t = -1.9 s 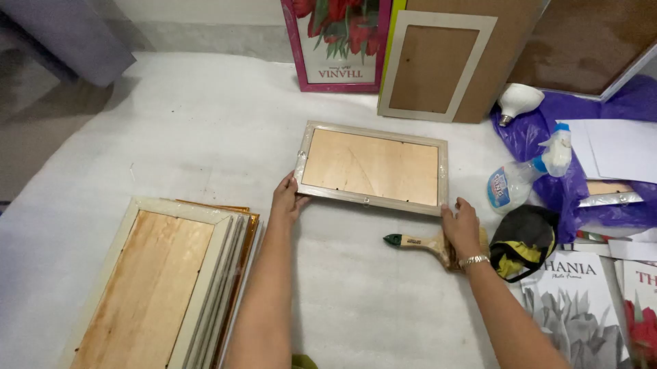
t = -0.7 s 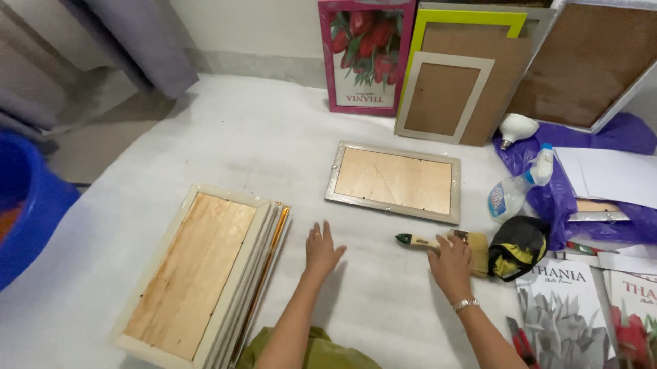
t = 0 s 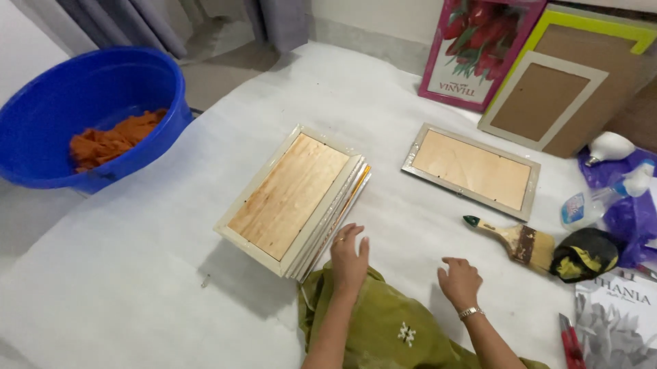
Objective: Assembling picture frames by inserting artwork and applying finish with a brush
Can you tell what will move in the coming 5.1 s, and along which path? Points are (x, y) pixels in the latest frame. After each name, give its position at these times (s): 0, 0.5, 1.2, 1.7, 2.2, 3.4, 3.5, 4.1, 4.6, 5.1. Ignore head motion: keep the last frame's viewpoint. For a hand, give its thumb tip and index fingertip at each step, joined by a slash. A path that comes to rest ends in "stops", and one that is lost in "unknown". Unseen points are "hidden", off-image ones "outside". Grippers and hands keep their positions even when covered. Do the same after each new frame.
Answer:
cream picture frame with tulip print: (289, 197) (293, 201) (314, 200) (462, 268) (482, 285) (484, 284) (485, 283) (510, 270) (496, 268) (480, 272)
left hand: (366, 241)/(363, 229) (276, 256)/(248, 256) (259, 251)/(241, 243) (389, 258)/(382, 232) (413, 269)/(410, 246) (424, 270)/(413, 245) (426, 270)/(417, 243) (439, 247)/(429, 238) (432, 237)/(427, 226) (421, 238)/(419, 230)
right hand: (442, 270)/(445, 261) (359, 167)/(366, 156) (386, 170)/(397, 169) (546, 325)/(551, 328) (549, 339)/(557, 342) (556, 339)/(567, 337) (559, 338)/(570, 336) (593, 321)/(611, 330) (574, 314)/(583, 312) (566, 317)/(576, 308)

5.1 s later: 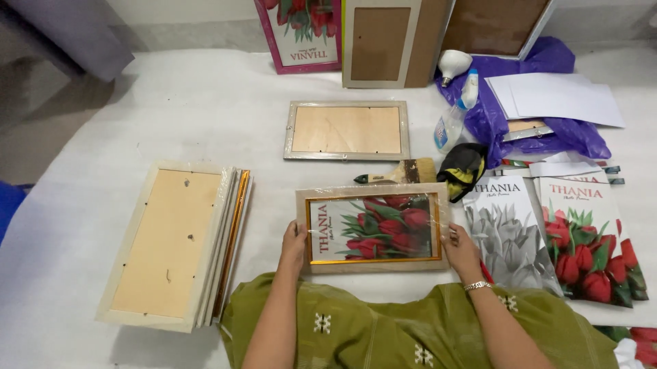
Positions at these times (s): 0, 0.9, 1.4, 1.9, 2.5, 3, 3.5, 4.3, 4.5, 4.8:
cream picture frame with tulip print: (373, 228) (378, 231) (385, 229) (391, 239) (384, 238) (382, 241) (381, 238) (374, 235) stops
left hand: (305, 225)/(303, 217) (308, 219)/(307, 212) (289, 211)/(307, 206) (303, 227)/(299, 220) (309, 227)/(306, 223) (301, 232)/(303, 231) (311, 255)/(302, 260) (289, 251)/(287, 251) (293, 250)/(293, 246) (306, 254)/(308, 241)
right hand: (443, 236)/(449, 224) (464, 227)/(462, 228) (474, 207)/(478, 203) (480, 235)/(466, 220) (450, 241)/(460, 225) (450, 238)/(454, 241) (452, 236)/(452, 241) (448, 238)/(447, 243) (446, 239)/(445, 241) (449, 236)/(448, 234)

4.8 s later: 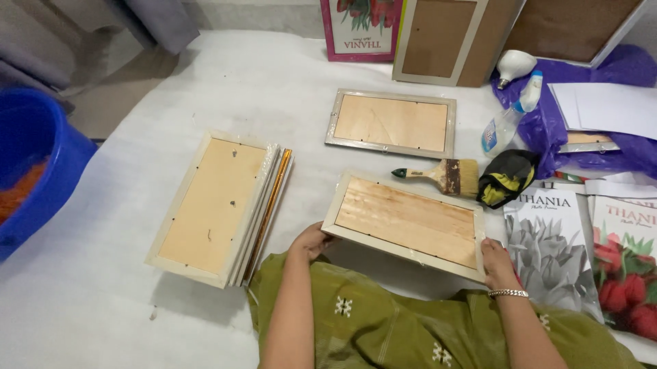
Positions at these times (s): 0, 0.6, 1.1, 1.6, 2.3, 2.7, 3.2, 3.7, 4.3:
cream picture frame with tulip print: (406, 224) (406, 228) (398, 225) (393, 216) (393, 215) (393, 217) (392, 215) (393, 222) (388, 222)
clear plastic wrap: hidden hidden hidden hidden (390, 206) (395, 206) (420, 187) (502, 213) (548, 245)
left hand: (332, 235)/(334, 223) (336, 213)/(331, 214) (338, 201)/(326, 205) (338, 202)/(316, 200) (342, 200)/(320, 197) (340, 200)/(319, 198) (342, 199)/(322, 196) (338, 199)/(324, 200) (343, 213)/(320, 203)
right hand: (480, 238)/(479, 237) (482, 238)/(482, 235) (453, 218)/(455, 212) (342, 175)/(344, 167) (331, 172)/(329, 162) (334, 161)/(336, 163) (379, 145)/(382, 150) (533, 208)/(535, 206) (453, 231)/(465, 211)

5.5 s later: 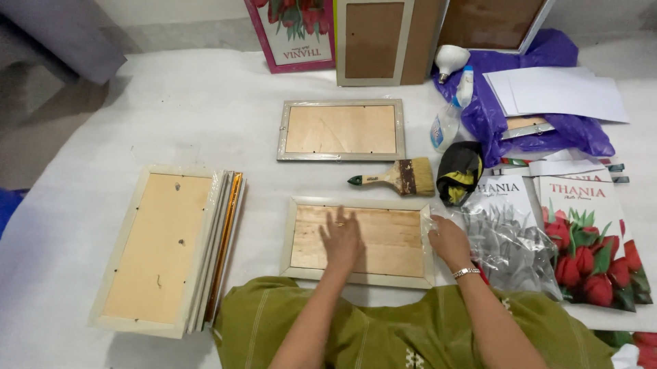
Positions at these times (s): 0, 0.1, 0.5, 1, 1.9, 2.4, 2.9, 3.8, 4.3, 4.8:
clear plastic wrap: (505, 246) (506, 247) (505, 243) (500, 239) (420, 241) (404, 227) (386, 220) (411, 242) (379, 236) (355, 237)
red utility knife: (483, 276) (483, 276) (483, 276) (483, 276) (483, 276) (455, 247) (463, 233) (482, 222) (466, 228) (445, 234)
left hand: (359, 244)/(351, 211) (389, 244)/(387, 212) (412, 246)/(414, 210) (413, 244)/(413, 209) (349, 212)/(355, 216) (423, 253)/(430, 236) (343, 202)/(336, 190) (438, 279)/(436, 275) (356, 212)/(345, 214) (414, 232)/(404, 210)
right hand: (430, 229)/(433, 216) (428, 224)/(432, 221) (429, 228)/(432, 230) (446, 234)/(457, 235) (506, 243)/(503, 245) (456, 260)/(459, 256) (463, 231)/(460, 233) (487, 213)/(472, 229) (469, 223)/(461, 231) (447, 235)/(446, 248)

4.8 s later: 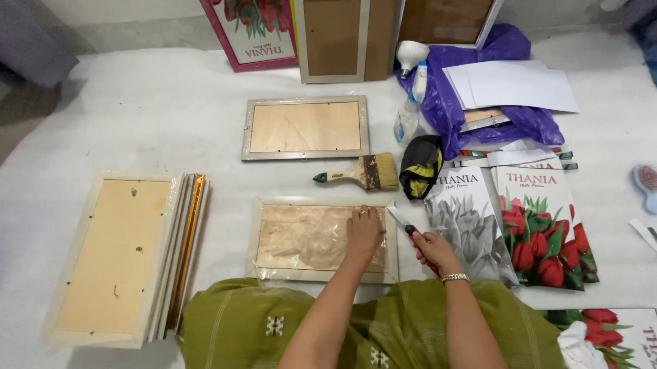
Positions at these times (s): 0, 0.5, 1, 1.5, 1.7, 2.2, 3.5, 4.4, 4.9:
clear plastic wrap: (323, 241) (325, 241) (326, 243) (325, 245) (326, 245) (317, 249) (329, 236) (369, 239) (403, 246)
red utility knife: (413, 233) (407, 229) (408, 229) (406, 237) (404, 235) (405, 242) (423, 235) (435, 243) (435, 243)
left hand: (383, 232)/(373, 210) (381, 221)/(378, 223) (384, 221)/(380, 225) (385, 221)/(381, 224) (385, 219)/(383, 223) (380, 247)/(377, 245) (359, 199)/(359, 206) (360, 225)/(363, 227) (402, 230)/(406, 223)
right hand: (416, 233)/(416, 246) (411, 234)/(413, 245) (413, 233)/(416, 242) (412, 238)/(415, 247) (410, 239)/(413, 247) (412, 247)/(416, 256) (420, 244)/(430, 242) (382, 245)/(372, 238) (407, 226)/(401, 225)

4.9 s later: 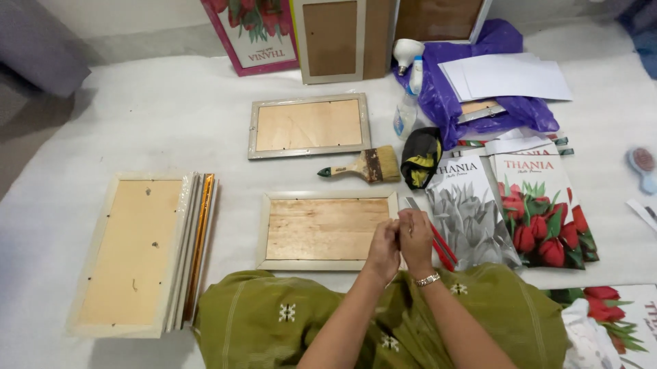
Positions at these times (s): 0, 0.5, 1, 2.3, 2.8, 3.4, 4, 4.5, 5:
cream picture frame with tulip print: (328, 231) (328, 231) (328, 231) (344, 223) (345, 223) (346, 222) (344, 216) (352, 212) (352, 215)
clear plastic wrap: (398, 232) (555, 212) outside hidden hidden hidden hidden hidden hidden
red utility knife: (435, 237) (435, 237) (435, 237) (414, 220) (431, 221) (411, 250) stops
left hand: (397, 217)/(402, 211) (442, 237)/(438, 228) (388, 237)/(376, 221) (287, 246)/(270, 235) (280, 245)/(272, 234) (286, 246)/(271, 242) (270, 230)/(272, 223) (265, 224)/(271, 214) (275, 215)/(281, 216)
right hand: (402, 213)/(397, 213) (550, 206)/(533, 219) (592, 199)/(631, 174) (427, 228)/(434, 222) (445, 233)/(463, 227) (402, 234)/(418, 225) (409, 218)/(415, 204) (417, 214)/(414, 204) (417, 208)/(420, 208)

